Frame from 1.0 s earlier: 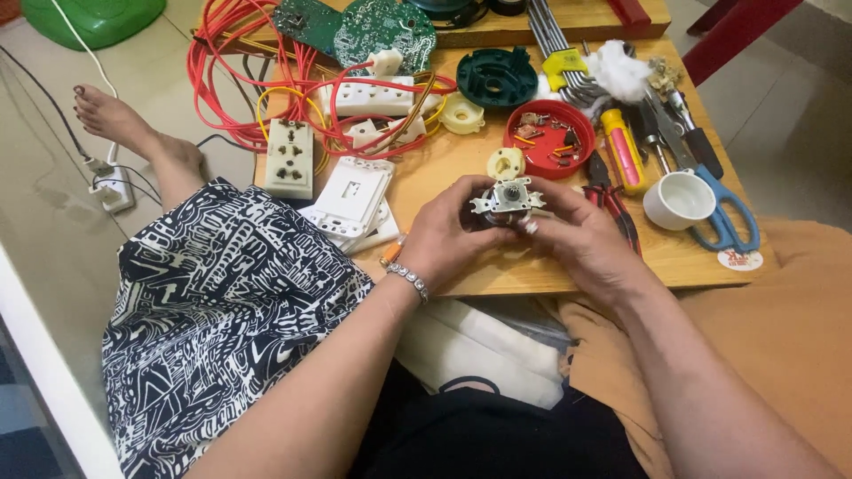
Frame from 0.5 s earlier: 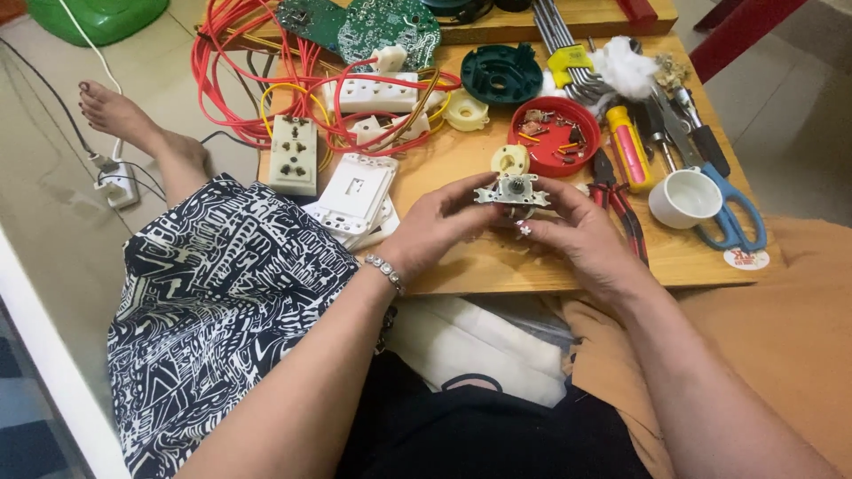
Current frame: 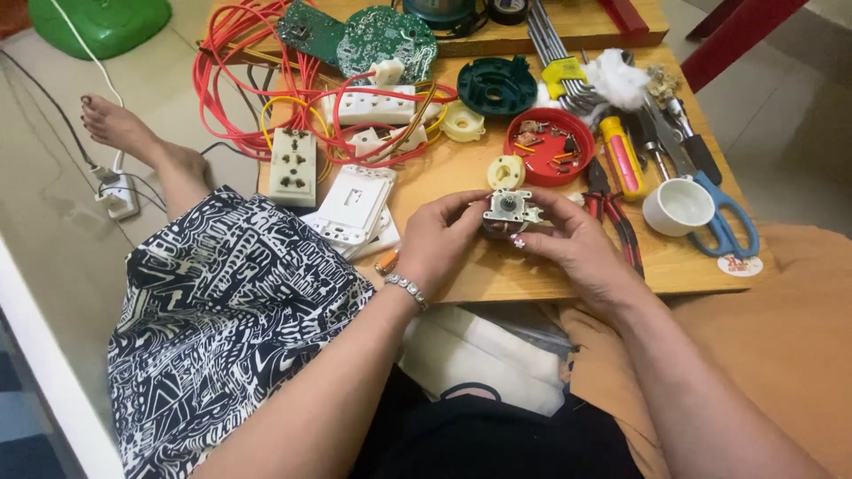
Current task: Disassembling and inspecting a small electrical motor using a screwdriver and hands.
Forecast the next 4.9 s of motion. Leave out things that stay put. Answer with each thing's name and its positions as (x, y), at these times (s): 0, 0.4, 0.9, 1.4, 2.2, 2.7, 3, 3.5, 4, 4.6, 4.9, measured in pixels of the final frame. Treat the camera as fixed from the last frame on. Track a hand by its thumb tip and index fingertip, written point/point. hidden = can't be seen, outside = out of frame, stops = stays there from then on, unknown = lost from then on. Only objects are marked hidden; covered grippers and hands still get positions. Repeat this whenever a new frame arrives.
left hand: (490, 207)/(492, 195) (480, 200)/(491, 174) (521, 216)/(520, 170) (523, 220)/(516, 183) (524, 217)/(521, 179) (525, 217)/(519, 177) (518, 210)/(515, 168) (522, 219)/(510, 179) (526, 237)/(496, 170) (515, 249)/(490, 157) (520, 243)/(476, 157)
right hand: (514, 245)/(522, 187) (513, 244)/(521, 187) (517, 242)/(524, 185) (517, 245)/(522, 186) (534, 198)/(519, 194) (536, 199)/(523, 191) (535, 198)/(524, 191) (526, 196)/(518, 195) (543, 189)/(526, 193) (553, 187)/(531, 190) (557, 186)/(531, 185)

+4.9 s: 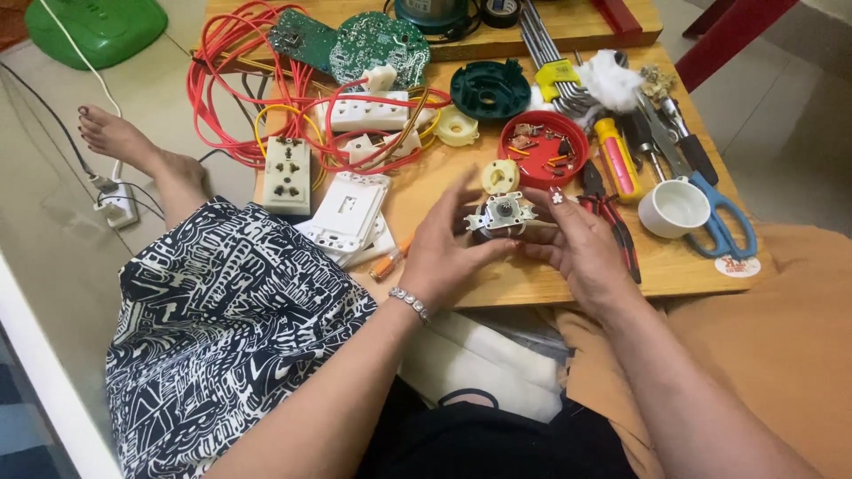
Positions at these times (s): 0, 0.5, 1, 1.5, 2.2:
left hand: (516, 248)/(471, 163) (514, 251)/(491, 196) (513, 252)/(493, 195) (507, 257)/(496, 183) (507, 251)/(492, 164)
right hand: (551, 191)/(526, 190) (553, 190)/(528, 193) (552, 196)/(530, 195) (509, 253)/(518, 193) (513, 243)/(520, 195)

